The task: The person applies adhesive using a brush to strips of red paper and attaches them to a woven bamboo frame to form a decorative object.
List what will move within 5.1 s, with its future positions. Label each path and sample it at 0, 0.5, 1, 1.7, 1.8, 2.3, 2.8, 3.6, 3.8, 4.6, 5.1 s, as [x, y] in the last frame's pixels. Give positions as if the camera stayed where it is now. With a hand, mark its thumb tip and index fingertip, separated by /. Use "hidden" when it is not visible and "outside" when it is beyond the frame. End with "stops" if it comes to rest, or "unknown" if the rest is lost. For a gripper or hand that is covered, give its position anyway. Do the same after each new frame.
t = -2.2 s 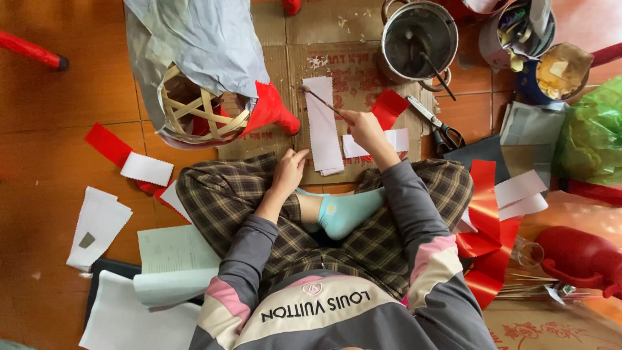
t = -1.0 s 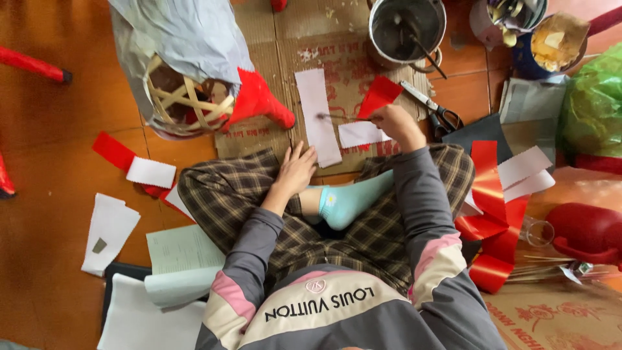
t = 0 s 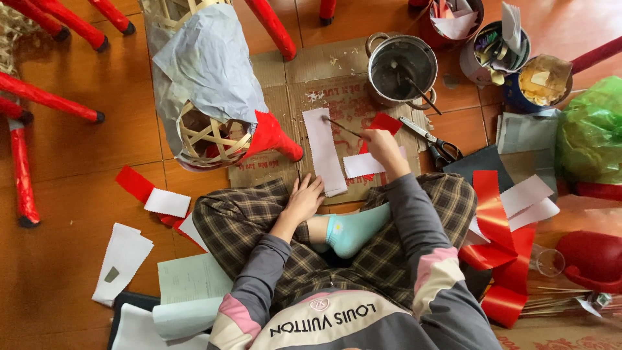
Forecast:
thin glue brush: [343, 127] [395, 88] [411, 114] stops
red paper strip with white back: [325, 152] [324, 154] [323, 153] [282, 214] [297, 207] [238, 177] [218, 174] [228, 168] [229, 167] [228, 171] [210, 171]
left hand: [323, 198]/[322, 184] [319, 187]/[321, 180] [317, 174]/[316, 174] [279, 207]/[277, 208] [277, 205]/[276, 205] [188, 191]/[188, 185] [148, 158]/[170, 159] [163, 150]/[178, 150] [168, 146]/[183, 149] [164, 151]/[156, 133] [146, 176]/[147, 135]
right hand: [364, 141]/[359, 135] [396, 116]/[389, 108] [359, 146]/[351, 148] [319, 163]/[311, 144] [313, 199]/[303, 171] [303, 157]/[299, 155] [275, 126]/[264, 133] [277, 118]/[275, 128] [276, 118]/[274, 126] [276, 123]/[272, 94] [248, 151]/[250, 107]

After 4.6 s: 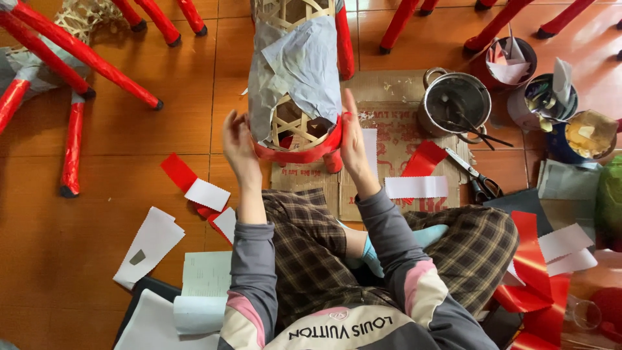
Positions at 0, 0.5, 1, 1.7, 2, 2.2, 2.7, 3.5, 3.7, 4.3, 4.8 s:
thin glue brush: [481, 134] [481, 134] [481, 134] [481, 134] [481, 134] [481, 134] [481, 134] [459, 113] [464, 117] [398, 151] [381, 173]
red paper strip with white back: [297, 156] [286, 152] [281, 146] [270, 149] [271, 152] [268, 149] [292, 175] stops
left hand: [244, 128]/[240, 111] [239, 142]/[241, 108] [217, 131]/[227, 109] [219, 153]/[225, 124] [218, 150]/[225, 123] [217, 148]/[227, 120] [219, 144]/[225, 126] [355, 207]/[360, 191] [353, 204]/[360, 190] [353, 208]/[356, 188] [338, 206]/[349, 190]
right hand: [352, 118]/[350, 93] [322, 140]/[332, 100] [327, 124]/[331, 95] [315, 124]/[319, 94] [323, 120]/[326, 94] [315, 139]/[319, 107] [339, 130]/[331, 112] [462, 134]/[462, 136] [467, 143]/[464, 142] [407, 171]/[404, 157] [405, 189]/[399, 183]

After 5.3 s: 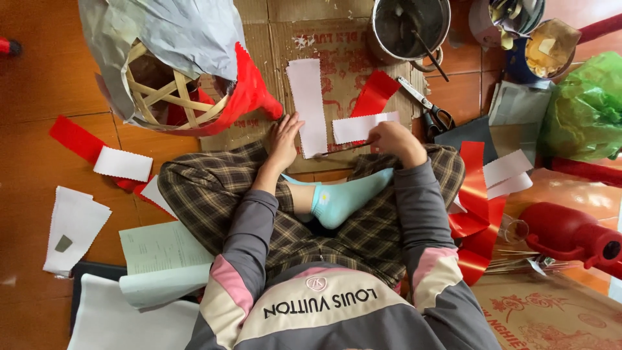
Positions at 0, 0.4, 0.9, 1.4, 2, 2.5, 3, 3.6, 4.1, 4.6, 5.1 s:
thin glue brush: [344, 149] [327, 110] [318, 82] [385, 68] [433, 60] stops
red paper strip with white back: [309, 108] [309, 108] [309, 108] [309, 121] [315, 115] [336, 153] [249, 159] [188, 186] [140, 177] [131, 178] [146, 177]
left hand: [291, 141]/[303, 123] [323, 165]/[312, 145] [320, 165]/[309, 145] [310, 158]/[310, 146] [302, 138]/[299, 134] [286, 143]/[282, 139] [178, 154]/[174, 155] [137, 191]/[131, 188] [31, 186]/[52, 180] outside/[44, 146] [14, 136]/[56, 140]
right hand: [370, 144]/[366, 142] [354, 117]/[351, 115] [333, 103]/[330, 95] [393, 67]/[380, 62] [322, 148]/[318, 144] [319, 140]/[316, 139] [297, 151]/[293, 144] [279, 155]/[271, 157] [256, 136]/[245, 148] [207, 120]/[211, 141] [202, 133]/[204, 68]

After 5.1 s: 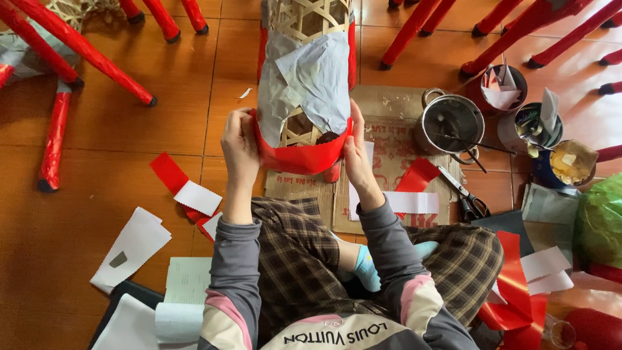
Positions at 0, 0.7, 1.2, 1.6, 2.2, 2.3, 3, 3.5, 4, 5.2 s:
thin glue brush: [481, 145] [481, 145] [481, 145] [481, 145] [481, 145] [481, 145] [458, 131] [387, 166] [396, 204] [389, 161]
red paper strip with white back: [302, 157] [300, 146] [302, 142] [305, 143] [299, 161] stops
left hand: [250, 116]/[255, 127] [231, 125]/[232, 110] [258, 138]/[256, 106] [252, 136]/[260, 102] [257, 177]/[259, 166] [309, 191]/[314, 185] [355, 214]/[358, 210] [354, 216]/[357, 211] [345, 208]/[352, 204] [348, 228]/[355, 216]
right hand: [349, 135]/[352, 101] [355, 136]/[367, 103] [343, 141]/[348, 101] [355, 137]/[361, 98] [424, 130]/[426, 119] [460, 136]/[461, 129] [471, 155]/[461, 144] [406, 181]/[401, 175] [421, 205]/[415, 204] [401, 182]/[396, 176]

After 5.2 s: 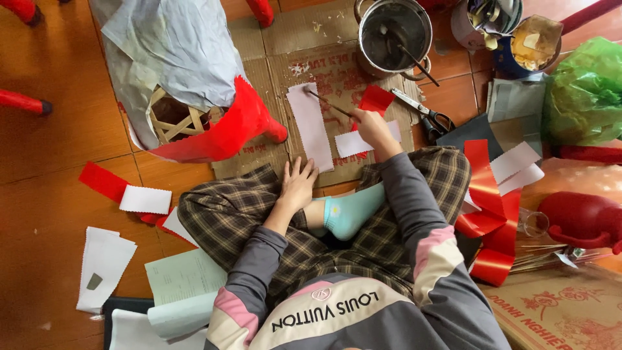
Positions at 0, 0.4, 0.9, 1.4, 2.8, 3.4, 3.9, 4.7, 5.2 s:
thin glue brush: [330, 104] [358, 124] [422, 53] stops
red paper strip with white back: [311, 127] [311, 127] [310, 133] [293, 173] [206, 120] [212, 117] [212, 115] [198, 91] [198, 91]
paper-covered woven bamboo frame with red legs: [175, 51] [175, 51] [175, 51] [175, 51] [175, 51] [175, 51] [175, 51] [175, 51] [120, 26]
left hand: [312, 184]/[317, 169] [315, 188]/[317, 172] [311, 158]/[308, 157] [273, 187]/[271, 186] [125, 142]/[109, 120] [123, 146]/[121, 109] [125, 150]/[119, 110] outside outside
right hand: [354, 121]/[347, 115] [378, 127]/[375, 124] [412, 92]/[395, 86] [318, 145]/[315, 142] [251, 105]/[255, 127] [241, 103]/[240, 67] [239, 127]/[229, 76] outside outside

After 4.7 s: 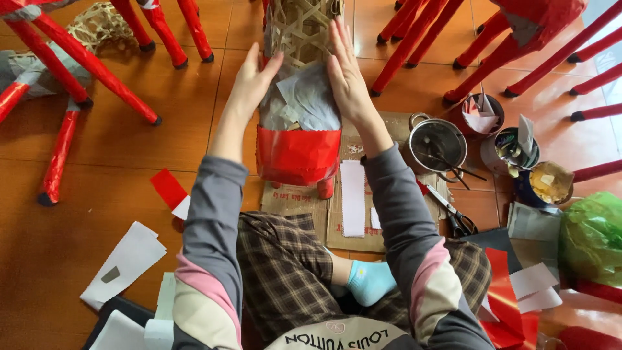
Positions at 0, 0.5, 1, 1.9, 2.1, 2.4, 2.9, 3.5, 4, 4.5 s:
thin glue brush: [459, 168] [459, 168] [459, 168] [459, 168] [459, 168] [459, 168] [459, 168] [438, 135] [413, 149] [380, 170]
red paper strip with white back: [353, 197] [353, 197] [353, 197] [353, 197] [353, 197] [353, 197] [350, 178] stops
paper-covered woven bamboo frame with red legs: [299, 95] [296, 95] [298, 96] [303, 89] [302, 90] [301, 87] [295, 74] stops
left hand: [282, 55]/[262, 45] [284, 33]/[284, 37] [286, 37]/[295, 44] [284, 153]/[285, 150] [285, 159]/[283, 157] [292, 168]/[286, 166] [344, 198]/[344, 195] [350, 208]/[351, 196] [347, 205]/[349, 196] [343, 206]/[345, 198]
right hand: [332, 59]/[333, 26] [308, 57]/[311, 26] [309, 61]/[311, 36] [318, 176]/[326, 163] [315, 174]/[324, 162] [321, 176]/[331, 156] [353, 198]/[356, 196] [454, 144]/[452, 140] [421, 170]/[422, 162] [396, 183]/[392, 174]

